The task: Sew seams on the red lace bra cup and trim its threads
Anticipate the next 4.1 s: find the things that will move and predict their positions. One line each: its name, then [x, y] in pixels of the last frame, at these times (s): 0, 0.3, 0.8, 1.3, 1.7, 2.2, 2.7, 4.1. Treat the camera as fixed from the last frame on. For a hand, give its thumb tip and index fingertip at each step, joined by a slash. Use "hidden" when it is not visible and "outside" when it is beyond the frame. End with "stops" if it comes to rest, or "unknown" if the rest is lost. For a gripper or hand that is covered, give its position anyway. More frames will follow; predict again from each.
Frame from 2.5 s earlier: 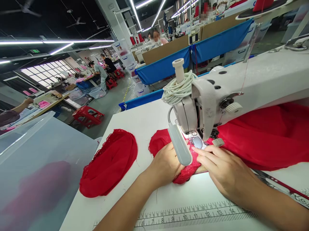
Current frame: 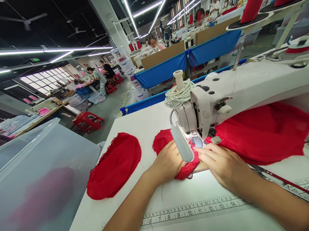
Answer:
left hand: [190, 158]/[190, 153] [187, 158]/[189, 153] [186, 159]/[189, 152] [186, 157]/[189, 152] [192, 168]/[190, 155] [192, 164]/[191, 155] [192, 164]/[191, 155] [187, 155]/[192, 147]
right hand: [212, 158]/[196, 157] [212, 160]/[197, 160] [213, 160]/[196, 159] [213, 162]/[197, 161] [210, 168]/[197, 169] [212, 167]/[197, 172] [210, 169]/[195, 171] [214, 167]/[198, 167]

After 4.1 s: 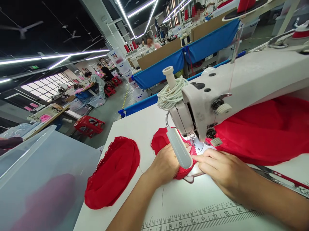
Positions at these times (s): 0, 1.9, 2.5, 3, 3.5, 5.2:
left hand: [187, 158]/[192, 149] [191, 160]/[191, 160] [194, 163]/[189, 164] [196, 162]/[191, 160] [191, 162]/[186, 164] [202, 187]/[195, 158]
right hand: [217, 170]/[199, 171] [215, 169]/[199, 171] [217, 164]/[202, 165] [215, 164]/[201, 168] [217, 165]/[205, 171] [214, 167]/[205, 174]

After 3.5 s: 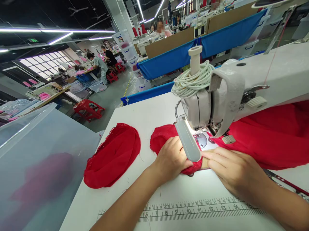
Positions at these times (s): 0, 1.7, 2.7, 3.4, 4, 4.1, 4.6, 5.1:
red lace bra cup: [175, 148] [176, 145] [175, 144] [174, 143] stops
left hand: [193, 157]/[187, 157] [207, 181]/[197, 153] [204, 168]/[195, 152] [200, 165]/[191, 153] [200, 165]/[193, 151] [200, 165]/[194, 151] [203, 166]/[195, 153] [202, 161]/[199, 150]
right hand: [221, 162]/[206, 167] [217, 164]/[206, 169] [219, 159]/[202, 158] [219, 159]/[203, 158] [221, 161]/[203, 160] [220, 161]/[203, 162] [219, 162]/[206, 166] [220, 161]/[204, 162]

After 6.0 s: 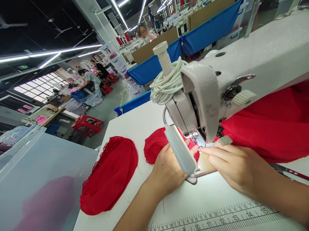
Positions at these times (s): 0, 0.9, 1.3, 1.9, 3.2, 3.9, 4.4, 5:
red lace bra cup: [170, 148] [168, 147] [168, 171] [175, 201] [195, 223] [198, 228] outside [197, 217]
red and black thread snips: [292, 174] [292, 174] [292, 174] [292, 174] [295, 175] [217, 166] [269, 174] outside
left hand: [195, 161]/[197, 149] [197, 167]/[191, 156] [212, 210]/[202, 171] [166, 164]/[165, 162] [198, 173]/[197, 178] [199, 174]/[196, 177] unknown

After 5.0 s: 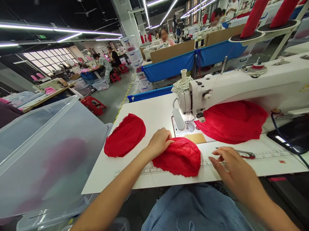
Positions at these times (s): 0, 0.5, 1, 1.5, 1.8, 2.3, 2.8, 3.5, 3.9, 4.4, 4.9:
red lace bra cup: [178, 157] [173, 158] [179, 155] [180, 152] [181, 153] [179, 153] [177, 150] [176, 140] [176, 136] [175, 132] [174, 130]
left hand: [171, 140]/[170, 142] [169, 134]/[166, 139] [175, 131]/[167, 133] [182, 133]/[181, 132] [183, 136]/[183, 138] [184, 133]/[172, 135] [185, 132]/[181, 134] [178, 122]/[177, 124] [179, 130]/[182, 130] [179, 125]/[180, 131] [179, 125]/[179, 130]
right hand: [212, 157]/[213, 155] [197, 157]/[196, 160] [198, 158]/[197, 155] [199, 155]/[198, 148] [200, 154]/[199, 148] [200, 153]/[197, 148] [198, 153]/[195, 157] [197, 142]/[187, 140] [198, 142]/[188, 139] [196, 141]/[187, 139] [191, 139]/[186, 137]

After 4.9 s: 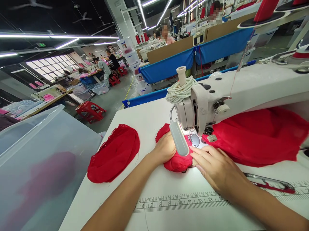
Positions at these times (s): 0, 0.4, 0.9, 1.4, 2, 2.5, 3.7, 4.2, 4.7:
left hand: [181, 140]/[181, 146] [181, 139]/[180, 146] [181, 139]/[182, 145] [181, 140]/[180, 145] [181, 150]/[184, 154] unknown
right hand: [198, 162]/[190, 157] [197, 163]/[191, 157] [197, 163]/[190, 158] [196, 164]/[189, 157] [204, 172]/[195, 176] [202, 173]/[196, 179] [202, 172]/[197, 182] [203, 172]/[202, 184] [203, 170]/[202, 183]

